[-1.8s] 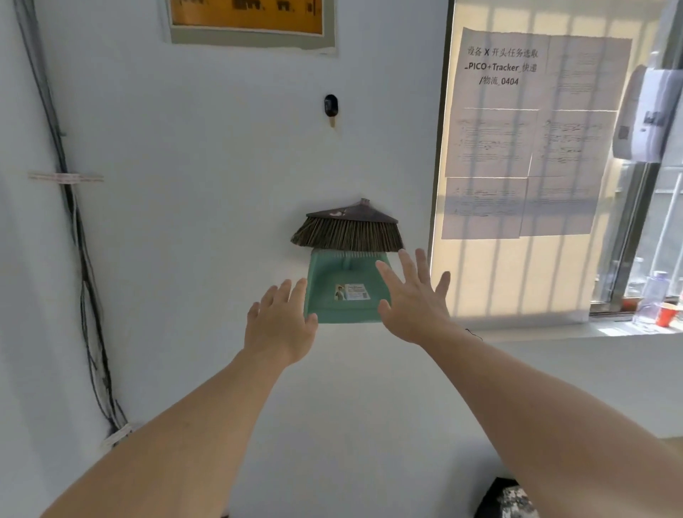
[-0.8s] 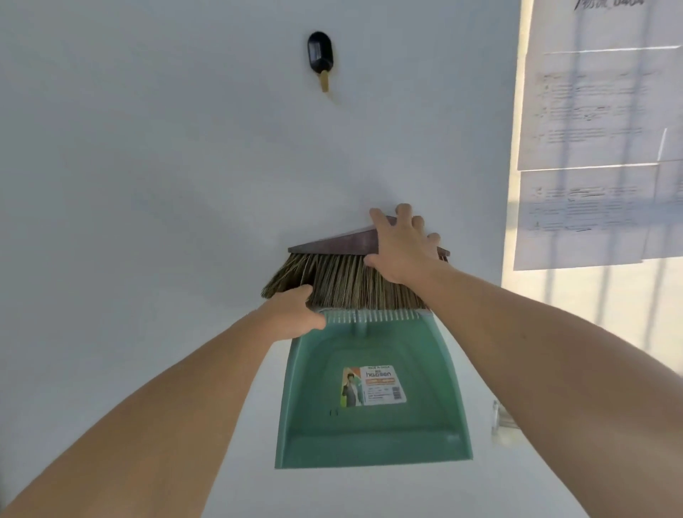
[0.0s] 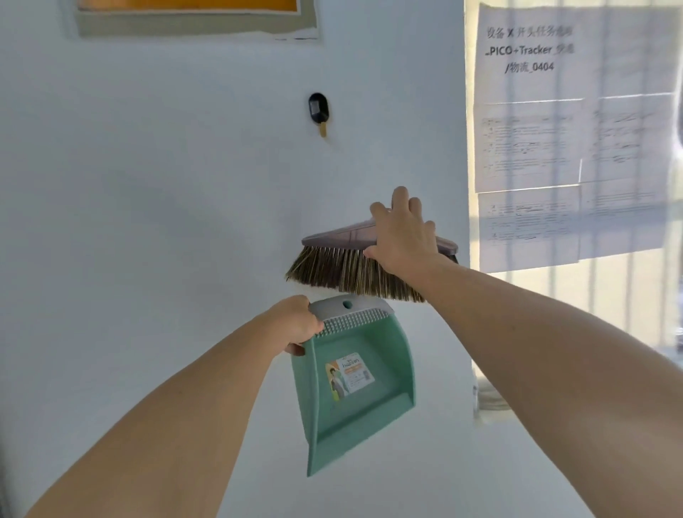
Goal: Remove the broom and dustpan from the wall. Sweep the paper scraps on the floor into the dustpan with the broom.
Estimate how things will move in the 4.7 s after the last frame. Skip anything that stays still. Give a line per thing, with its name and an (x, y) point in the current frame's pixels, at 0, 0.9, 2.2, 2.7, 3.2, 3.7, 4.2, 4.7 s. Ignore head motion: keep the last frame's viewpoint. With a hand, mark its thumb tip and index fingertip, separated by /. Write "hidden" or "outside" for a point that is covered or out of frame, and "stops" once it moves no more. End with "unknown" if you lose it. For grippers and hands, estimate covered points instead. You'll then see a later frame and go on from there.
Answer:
brown hand broom head: (363, 257) outside hidden hidden hidden hidden hidden hidden
green dustpan: (353, 374) outside hidden hidden hidden hidden hidden hidden
left hand: (320, 323)/(315, 318) outside unknown
right hand: (368, 247)/(377, 213) outside unknown

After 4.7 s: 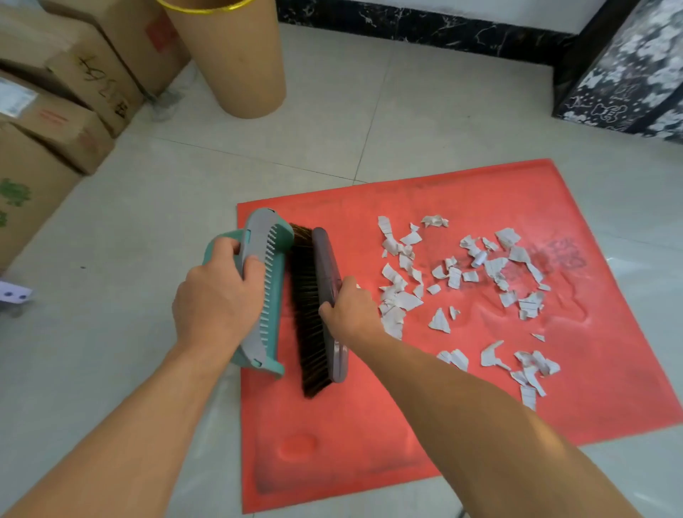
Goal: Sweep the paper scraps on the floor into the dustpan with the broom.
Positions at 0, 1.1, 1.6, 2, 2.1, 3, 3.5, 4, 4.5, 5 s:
brown hand broom head: (318, 308) (386, 312) (337, 323) (405, 301) (396, 295) (449, 269) (576, 231) (497, 254) (563, 308) (523, 332)
green dustpan: (259, 290) (274, 296) (276, 296) (282, 297) (293, 287) (298, 296) (348, 276) (352, 273) (341, 275) (341, 280)
white paper scraps: (464, 293) (464, 293) (464, 293) (464, 293) (464, 293) (464, 293) (464, 293) (462, 299) (457, 306) (448, 307)
left hand: (248, 254)/(238, 249) (287, 255)/(270, 255) (286, 254)/(267, 254) (291, 254)/(271, 242) (298, 244)/(276, 231) (315, 252)/(297, 243) (370, 238)/(352, 227) (376, 236)/(356, 223) (364, 236)/(343, 224) (365, 239)/(344, 225)
right hand: (330, 302)/(343, 295) (396, 301)/(408, 289) (344, 312)/(362, 305) (416, 290)/(433, 280) (408, 285)/(424, 277) (465, 269)/(481, 263) (591, 265)/(597, 254) (508, 279)/(511, 269) (572, 296)/(582, 287) (519, 319)/(540, 308)

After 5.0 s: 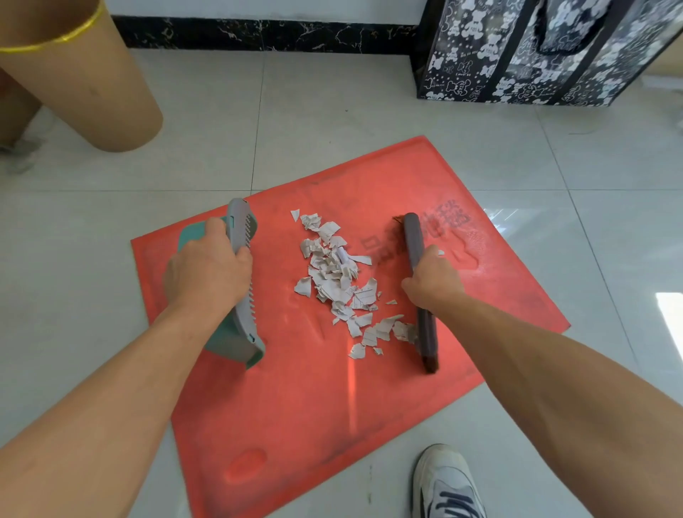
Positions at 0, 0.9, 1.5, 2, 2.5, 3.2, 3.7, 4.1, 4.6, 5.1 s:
brown hand broom head: (418, 290) (342, 216) (340, 214) (314, 192) (325, 208) (299, 201) (309, 212) (275, 184) (290, 196) (280, 215)
green dustpan: (231, 288) (215, 281) (217, 283) (207, 276) (207, 279) (211, 279) (211, 280) (211, 277) (205, 279) (168, 282)
white paper scraps: (344, 286) (334, 279) (329, 295) stops
left hand: (244, 243)/(221, 235) (220, 243)/(203, 236) (220, 246)/(201, 235) (210, 245)/(196, 239) (204, 250)/(186, 238) (208, 247)/(191, 236) (211, 246)/(195, 238) (212, 246)/(198, 241) (203, 248)/(189, 240) (160, 256)/(143, 245)
right hand: (413, 280)/(427, 266) (356, 221)/(347, 215) (354, 217)/(351, 209) (332, 191)/(322, 184) (344, 196)/(332, 194) (308, 191)/(304, 185) (309, 188)/(303, 182) (288, 180)/(283, 173) (311, 183)/(303, 178) (295, 207)/(284, 200)

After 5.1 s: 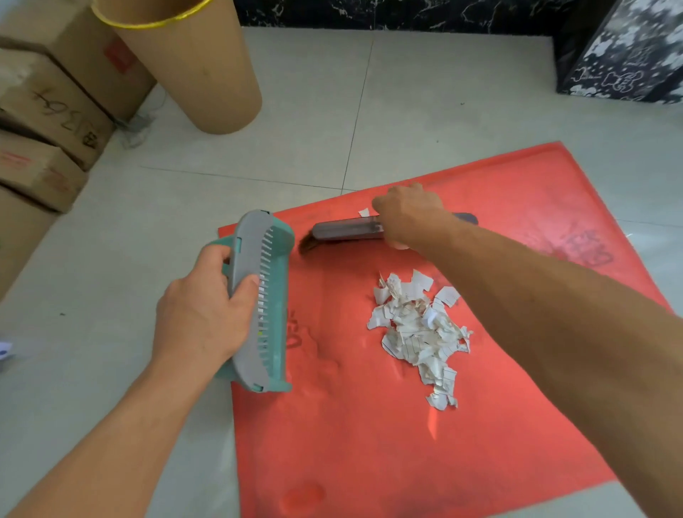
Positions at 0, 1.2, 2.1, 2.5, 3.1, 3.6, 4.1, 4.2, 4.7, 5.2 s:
brown hand broom head: (379, 229) (389, 190) (375, 222) (400, 281) (572, 253) (583, 326) (569, 330) (547, 334) (491, 328) (488, 347)
green dustpan: (258, 302) (261, 300) (266, 297) (282, 308) (307, 323) (323, 325) (324, 327) (324, 327) (292, 322) (292, 356)
left hand: (254, 272)/(237, 257) (266, 262)/(249, 247) (275, 262)/(258, 249) (301, 270)/(281, 262) (335, 289)/(315, 278) (359, 292)/(339, 286) (362, 292)/(340, 284) (361, 292)/(341, 285) (301, 283)/(282, 269) (224, 349)/(225, 332)
right hand: (398, 223)/(385, 211) (420, 190)/(406, 174) (404, 212)/(390, 207) (436, 247)/(429, 255) (609, 269)/(611, 256) (604, 308)/(615, 308) (567, 318)/(584, 308) (535, 324)/(553, 315) (502, 319)/(518, 311) (494, 339)/(508, 327)

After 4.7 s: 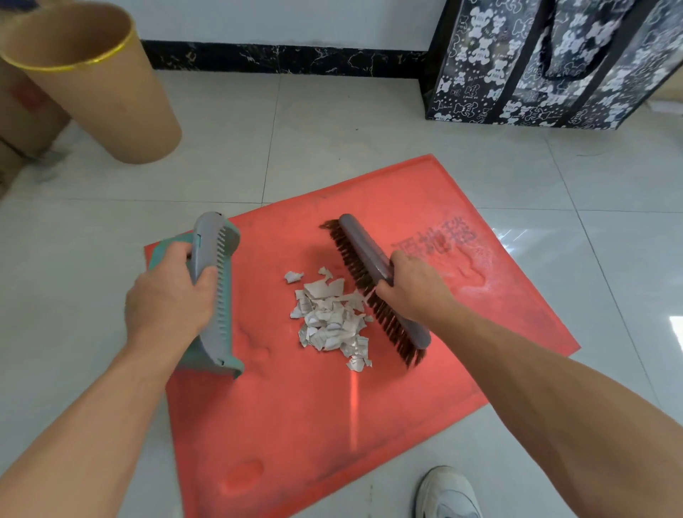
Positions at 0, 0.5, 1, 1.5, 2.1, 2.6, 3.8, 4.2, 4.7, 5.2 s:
brown hand broom head: (377, 288) (380, 306) (339, 319) (308, 322) (362, 299) (360, 314) (317, 338) (325, 319) (308, 339) (349, 316)
green dustpan: (207, 297) (218, 342) (243, 336) (255, 338) (248, 343) (250, 352) (233, 357) (231, 357) (227, 364) (229, 364)
white paper scraps: (333, 318) (333, 318) (320, 324) (285, 338) (251, 346) (253, 354) (236, 361) stops
left hand: (211, 263)/(195, 255) (150, 340)/(151, 328) (183, 334)/(186, 324) (201, 344)/(201, 332) (180, 364)/(186, 352) (189, 364)/(191, 354) (168, 375)/(168, 360) (166, 375)/(165, 360) (160, 384)/(161, 371) (160, 384)/(162, 371)
right hand: (383, 279)/(394, 272) (383, 298)/(393, 288) (342, 310)/(353, 301) (314, 313)/(321, 298) (367, 287)/(375, 273) (360, 304)/(372, 298) (320, 323)/(331, 311) (335, 305)/(340, 290) (310, 325)/(318, 308) (350, 305)/(358, 296)

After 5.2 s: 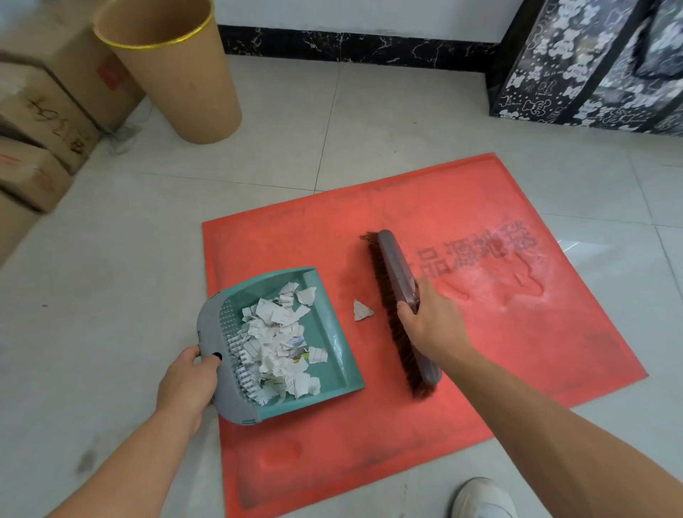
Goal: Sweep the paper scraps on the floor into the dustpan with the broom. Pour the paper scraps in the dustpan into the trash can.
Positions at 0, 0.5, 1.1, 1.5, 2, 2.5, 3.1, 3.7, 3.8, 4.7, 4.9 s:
brown hand broom head: (402, 312) (363, 315) (378, 310) (365, 334) (370, 328) (325, 323) outside outside outside outside outside
green dustpan: (277, 345) (278, 343) (278, 343) (278, 344) (284, 345) (259, 347) outside outside outside outside outside
white paper scraps: (277, 344) (278, 343) (278, 344) (278, 344) (284, 346) (267, 345) outside outside outside outside outside
left hand: (215, 355)/(216, 343) (216, 353)/(216, 342) (217, 352)/(217, 340) (218, 354)/(220, 343) (224, 358)/(224, 348) (205, 360)/(204, 355) outside outside outside outside outside
right hand: (405, 301)/(413, 293) (370, 302)/(378, 291) (384, 297)/(395, 293) (369, 323)/(379, 311) (367, 318)/(378, 309) (331, 298)/(336, 287) outside unknown

